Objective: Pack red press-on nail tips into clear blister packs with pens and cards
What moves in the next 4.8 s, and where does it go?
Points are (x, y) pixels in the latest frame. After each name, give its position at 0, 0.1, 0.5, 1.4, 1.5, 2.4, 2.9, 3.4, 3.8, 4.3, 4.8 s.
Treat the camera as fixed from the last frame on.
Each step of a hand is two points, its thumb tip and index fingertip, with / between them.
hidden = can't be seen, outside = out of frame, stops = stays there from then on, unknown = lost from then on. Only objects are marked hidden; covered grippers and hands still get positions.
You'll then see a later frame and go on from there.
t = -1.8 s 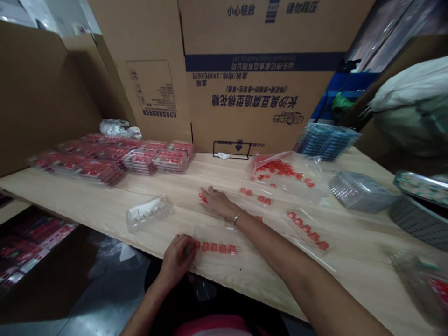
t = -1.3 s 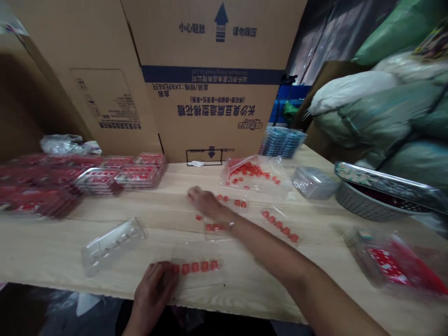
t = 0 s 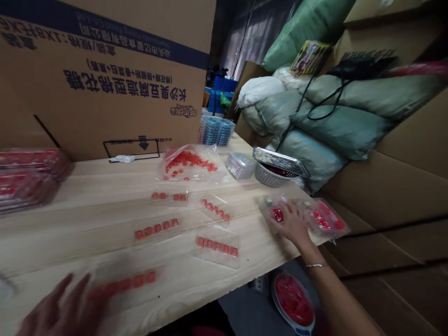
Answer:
clear strip of red nail tips: hidden hidden (142, 270) (93, 277) stops
blister pack with pen and red card: hidden hidden hidden (170, 293) (167, 295) (171, 279) (169, 278) (149, 281) (133, 283) (112, 286) (79, 302)
blister pack with pen and red card: hidden hidden hidden hidden hidden hidden hidden (260, 203) (259, 201) (200, 258) (166, 283)
blister pack with pen and red card: hidden hidden hidden (260, 211) (259, 213) (254, 246) (257, 241) (269, 241) stops
blister pack with pen and red card: (278, 213) (276, 213) (265, 210) hidden hidden (264, 212) (264, 212) (264, 212) (264, 212) (264, 212) hidden
right hand: (271, 215)/(279, 204) (269, 216)/(277, 204) (262, 209)/(266, 194) (253, 212)/(262, 198) (255, 214)/(264, 200) (250, 252)/(250, 228) (254, 247)/(254, 225) (257, 213)/(264, 195) (256, 210)/(261, 193) (203, 288)/(190, 239) (237, 215)/(241, 197)

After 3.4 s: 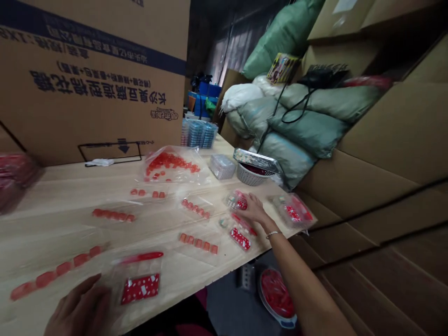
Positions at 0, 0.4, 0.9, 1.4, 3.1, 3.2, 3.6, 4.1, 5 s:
blister pack with pen and red card: (121, 286) (104, 290) (80, 296) (37, 314) (40, 309) (40, 309) (40, 309) (40, 309) (31, 313)
blister pack with pen and red card: (239, 202) (239, 200) (175, 258) (140, 286) (133, 292) (134, 293) (137, 289) (149, 288) (132, 293)
blister pack with pen and red card: hidden hidden hidden (240, 206) (153, 230) stops
blister pack with pen and red card: (239, 231) (239, 231) (239, 231) (239, 231) (239, 231) (239, 231) (245, 237) stops
right hand: (236, 211)/(243, 194) (235, 209)/(240, 192) (177, 285)/(165, 239) (216, 214)/(220, 197) (235, 205)/(239, 195) unknown

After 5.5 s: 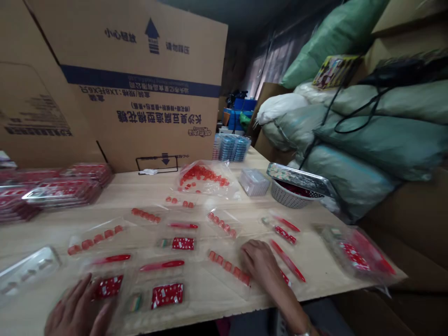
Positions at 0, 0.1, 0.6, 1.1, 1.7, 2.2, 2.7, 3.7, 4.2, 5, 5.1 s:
clear strip of red nail tips: (222, 224) (222, 224) (222, 224) (222, 224) (222, 224) (217, 219) (216, 212) (183, 227) (195, 227) (200, 220) (200, 220)
clear strip of red nail tips: (230, 267) (230, 267) (226, 281) (166, 315) (166, 271) (168, 276) (171, 277) (171, 277) (171, 277) hidden hidden
blister pack with pen and red card: (161, 287) (161, 287) (161, 287) (161, 287) (167, 281) (169, 286) (171, 276) (171, 276) (171, 276) hidden hidden
blister pack with pen and red card: (180, 238) (180, 238) (180, 238) (180, 238) (180, 238) (180, 238) (180, 238) (186, 233) (197, 233) (199, 226) (199, 226)
blister pack with pen and red card: (282, 230) (282, 230) (282, 230) (282, 230) (282, 230) (282, 230) (282, 230) (282, 230) (279, 226) (249, 215) (246, 209)
right hand: (240, 251)/(235, 253) (237, 257)/(233, 253) (249, 307)/(229, 285) (196, 327)/(178, 319) (178, 265)/(178, 254) (220, 235)/(220, 222) (232, 232)/(218, 219) (194, 220)/(191, 215) (274, 228)/(275, 216) (245, 217)/(241, 207) (230, 205)/(226, 203)

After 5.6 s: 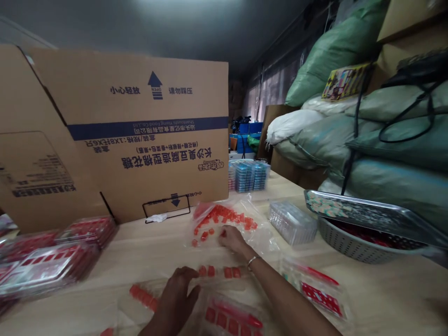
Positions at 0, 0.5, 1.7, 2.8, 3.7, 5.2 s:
clear strip of red nail tips: (218, 272) (220, 269) (217, 282) (223, 283) (220, 282) (268, 277)
blister pack with pen and red card: (316, 289) (316, 289) (316, 289) (313, 288) (292, 284) (296, 273)
single red nail tip: (222, 235) (205, 248) (215, 283) hidden hidden hidden
left hand: (193, 287)/(201, 279) (204, 258)/(205, 246) (208, 288)/(214, 289) (255, 307)/(263, 307) (235, 284)/(242, 283) (237, 276)/(250, 267)
right hand: (221, 239)/(221, 238) (206, 251)/(205, 252) (224, 287)/(220, 289) (337, 317)/(297, 272) (328, 321)/(289, 281) (300, 302)/(283, 279)

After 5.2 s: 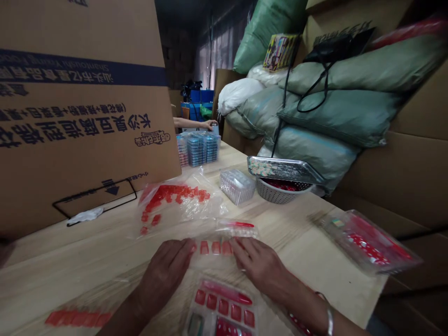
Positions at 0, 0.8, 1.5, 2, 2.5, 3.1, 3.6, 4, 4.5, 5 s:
clear strip of red nail tips: (78, 318) (78, 318) (78, 318) (78, 318) (78, 318) (78, 318) (78, 318) (78, 318) (106, 323) (103, 307)
clear strip of red nail tips: (214, 247) (241, 226) (235, 230) (214, 239) (215, 238) (212, 238) (212, 259) (219, 231) (228, 239) (228, 239)
clear strip of red nail tips: (224, 307) (224, 307) (224, 307) (224, 307) (224, 307) (224, 307) outside (188, 296) (183, 303) (183, 303)
blister pack with pen and red card: (224, 312) (224, 312) (224, 312) (224, 312) (224, 312) (224, 312) outside (189, 306) (186, 316) (186, 316)
blister pack with pen and red card: (301, 322) (301, 322) (301, 322) (301, 322) (301, 322) (301, 322) (301, 322) (301, 322) (303, 311) outside
blister pack with pen and red card: (237, 233) (241, 237) (238, 239) (219, 248) (218, 248) (214, 247) (213, 272) (220, 240) (229, 246) (229, 246)
left hand: (184, 258)/(197, 245) (232, 228)/(226, 230) (221, 243)/(224, 228) (205, 235)/(203, 227) (211, 243)/(206, 235) (205, 244)/(194, 226) outside outside/(182, 284) outside/(121, 335) outside/(108, 334)
right hand: (239, 256)/(227, 242) (260, 230)/(258, 217) (247, 228)/(246, 226) (223, 277)/(215, 242) (223, 281)/(213, 236) (223, 266)/(213, 232) (217, 306)/(213, 255) (224, 261)/(223, 219) (296, 322)/(283, 271) outside/(264, 297)

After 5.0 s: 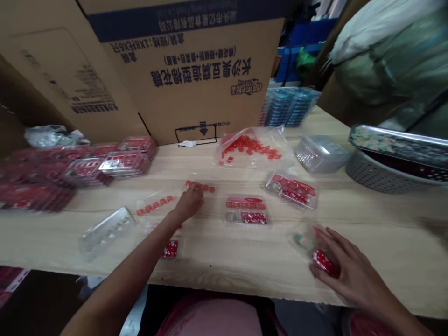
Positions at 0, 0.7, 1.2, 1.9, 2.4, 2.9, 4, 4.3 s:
clear strip of red nail tips: (155, 205) (155, 205) (155, 209) (150, 240) (153, 238) (168, 233) (156, 218) (156, 218)
clear strip of red nail tips: (200, 187) (204, 191) (204, 191) (204, 191) (204, 191) hidden (215, 233) (219, 234)
blister pack with pen and red card: (166, 245) (161, 246) (152, 251) (152, 251) (156, 247) (168, 242) (158, 225) (158, 225)
blister pack with pen and red card: (320, 252) (209, 246) (207, 249) (207, 249) (207, 249) (207, 249) (217, 244) (221, 243)
left hand: (201, 200)/(203, 198) (138, 267)/(141, 255) (125, 233)/(129, 226) (123, 254)/(128, 239) (136, 248)/(133, 235) (147, 236)/(139, 224) (198, 230)/(203, 221) (197, 230)/(199, 221)
right hand: (315, 264)/(315, 230) (207, 276)/(191, 237) (169, 210)/(159, 207) (164, 235)/(150, 232) (170, 236)/(161, 225) unknown

